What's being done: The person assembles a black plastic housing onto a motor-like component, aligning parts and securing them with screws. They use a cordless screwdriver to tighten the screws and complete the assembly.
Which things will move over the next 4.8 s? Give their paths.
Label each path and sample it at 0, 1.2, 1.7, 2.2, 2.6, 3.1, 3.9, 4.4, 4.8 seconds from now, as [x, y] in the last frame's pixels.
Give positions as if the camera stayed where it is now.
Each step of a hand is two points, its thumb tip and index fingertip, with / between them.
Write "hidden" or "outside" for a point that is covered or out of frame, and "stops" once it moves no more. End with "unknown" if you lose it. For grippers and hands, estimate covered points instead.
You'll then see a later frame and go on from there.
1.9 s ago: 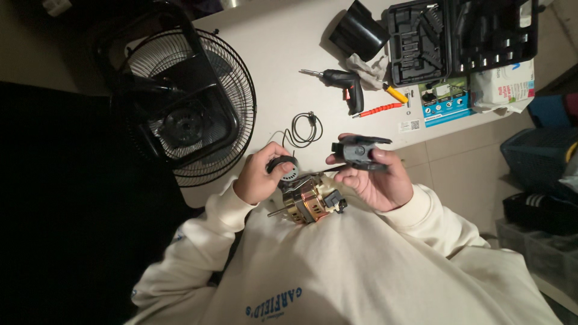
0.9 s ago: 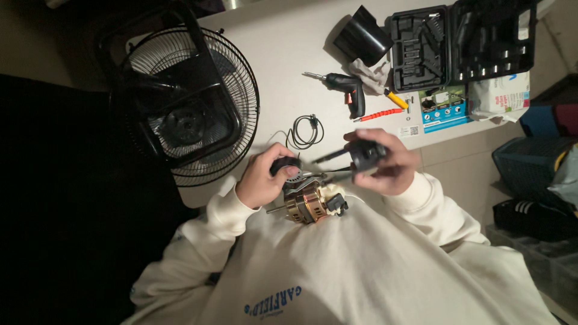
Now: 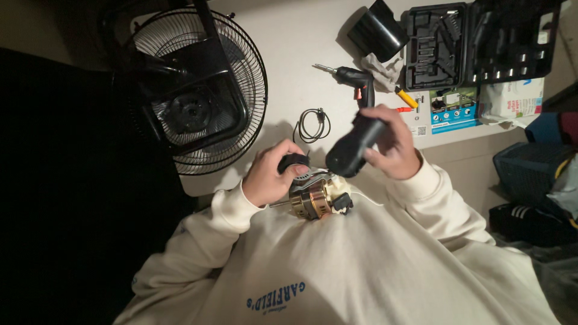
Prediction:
fan motor with black pivot mount and cord: [312, 192] [312, 193] [310, 192] [309, 189] [305, 186] [305, 174] [309, 162] [309, 151] [293, 150]
black plastic forked housing: [356, 144] [331, 127] [335, 123] [333, 109] [318, 136] [313, 127] [322, 111] [322, 100] [373, 89]
left hand: [305, 166]/[299, 155] [306, 167]/[298, 155] [303, 163]/[293, 152] [301, 159]/[292, 148] [299, 155]/[288, 146] [299, 139]/[290, 136] [302, 130]/[302, 124] [296, 115]/[293, 108] [275, 132]/[271, 102]
right hand: [361, 152]/[364, 111] [356, 114]/[332, 133] [367, 110]/[333, 123] [350, 126]/[327, 119] [315, 162]/[313, 143] [307, 153]/[305, 129] [309, 134]/[310, 116] [309, 128]/[310, 105] [357, 113]/[343, 100]

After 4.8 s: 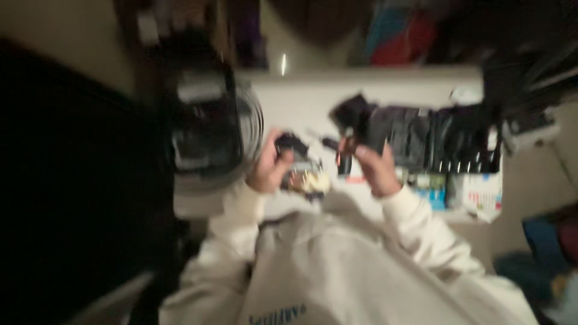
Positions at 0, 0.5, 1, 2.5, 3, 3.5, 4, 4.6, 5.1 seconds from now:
fan motor with black pivot mount and cord: [303, 172] [272, 171] [301, 198] [315, 219] [317, 214] stops
black plastic forked housing: [372, 134] [359, 140] [343, 150] [333, 131] [359, 161] [354, 168] [354, 160] [353, 166] [350, 164]
left hand: [291, 153]/[291, 133] [252, 167]/[249, 139] [297, 197]/[295, 181] [315, 188]/[319, 194] [321, 185]/[325, 185] [321, 184]/[324, 183] [326, 188]/[328, 180] [325, 194]/[326, 186] [323, 192]/[329, 181]
right hand: [358, 149]/[348, 140] [355, 162]/[345, 149] [335, 178]/[328, 159] [325, 155]/[325, 142] [353, 186]/[347, 162] [349, 195]/[342, 168] [378, 158]/[354, 157] [375, 159]/[351, 159] [378, 160]/[355, 151]

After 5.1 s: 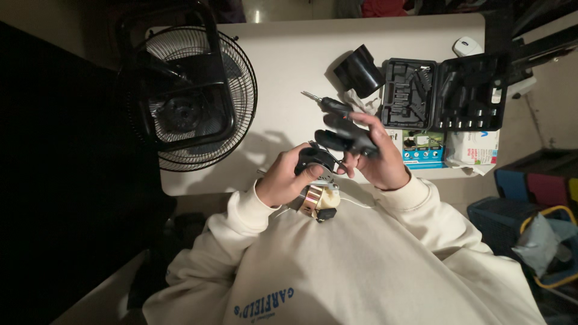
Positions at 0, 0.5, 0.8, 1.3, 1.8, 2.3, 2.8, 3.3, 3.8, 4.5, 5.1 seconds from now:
black plastic forked housing: [348, 135] [343, 140] [353, 137] [363, 142] [355, 151] [345, 156] [349, 146] [347, 148] [349, 149] [341, 148] [342, 138]
left hand: [323, 169]/[326, 155] [325, 173]/[325, 161] [326, 174]/[321, 165] [326, 175]/[322, 165] [324, 173]/[323, 159] [317, 170]/[317, 154] [318, 169]/[320, 161] [322, 175]/[324, 162] [318, 178]/[326, 160] [314, 176]/[321, 159] [314, 160]/[320, 157]
right hand: [380, 130]/[354, 121] [357, 151]/[348, 128] [378, 135]/[363, 129] [371, 152]/[375, 129] [373, 167]/[370, 144] [374, 163]/[367, 159] [339, 171]/[350, 144] [333, 178]/[350, 145] [335, 179]/[351, 150] [329, 180]/[344, 147] [330, 167]/[344, 138]

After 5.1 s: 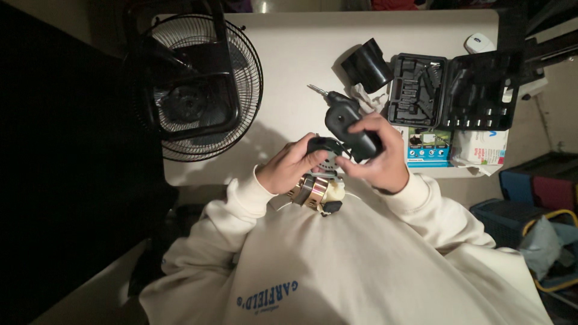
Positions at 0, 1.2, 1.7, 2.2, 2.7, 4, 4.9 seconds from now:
black plastic forked housing: [352, 131] [344, 119] [348, 122] [358, 135] [353, 139] [359, 168] [353, 155]
left hand: [323, 153]/[328, 150] [319, 137]/[320, 143] [324, 143]/[324, 145] [331, 157]/[334, 151] [327, 164]/[325, 156] [315, 182]/[312, 164] [312, 174]/[307, 156]
right hand: [339, 160]/[355, 131] [330, 144]/[343, 120] [333, 146]/[349, 124] [338, 160]/[358, 140] [331, 163]/[351, 147] [378, 180]/[370, 155] [365, 163]/[368, 121]

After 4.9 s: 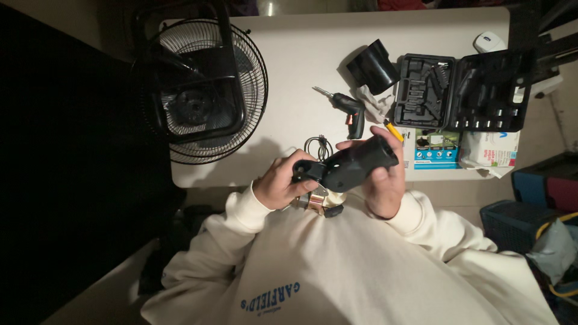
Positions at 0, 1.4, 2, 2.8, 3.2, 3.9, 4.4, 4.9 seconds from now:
black plastic forked housing: [359, 164] [349, 163] [352, 162] [356, 156] [357, 156] [361, 154] [355, 148] [354, 156]
left hand: [318, 182]/[313, 164] [316, 183]/[312, 162] [314, 179]/[311, 162] [313, 171]/[310, 161] [312, 172]/[310, 161] [314, 171]/[308, 164] [316, 169]/[312, 161] [317, 176]/[309, 165]
right hand: [371, 173]/[374, 130] [316, 184]/[335, 148] [321, 182]/[338, 147] [320, 177]/[342, 142] [321, 175]/[342, 143] [346, 159]/[345, 139] [348, 154]/[340, 133] [348, 170]/[341, 140]

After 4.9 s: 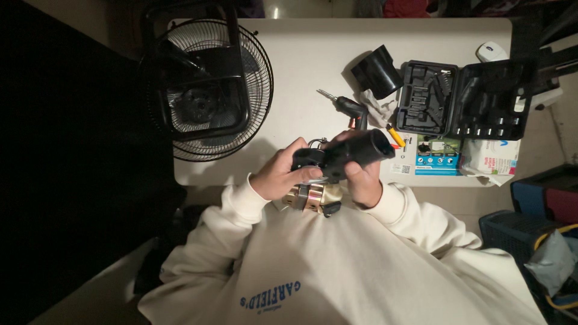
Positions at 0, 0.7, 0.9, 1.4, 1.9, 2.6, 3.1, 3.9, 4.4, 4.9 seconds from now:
black plastic forked housing: [356, 154] [356, 154] [354, 153] [353, 154] [361, 169] [371, 206] [372, 217] [368, 209] [370, 193] [375, 184]
left hand: [318, 173]/[310, 163] [319, 170]/[307, 166] [318, 170]/[308, 166] [318, 165]/[305, 166] [324, 186]/[309, 172] [322, 205]/[314, 190] [336, 234]/[317, 194] [330, 236]/[313, 198] [336, 213]/[317, 193] [341, 215]/[320, 190]
right hand: [349, 167]/[342, 139] [350, 158]/[344, 137] [349, 158]/[341, 140] [350, 158]/[343, 139] [361, 190]/[342, 154] [369, 231]/[348, 182] [379, 242]/[352, 196] [385, 233]/[359, 193] [385, 217]/[361, 176] [394, 196]/[366, 168]

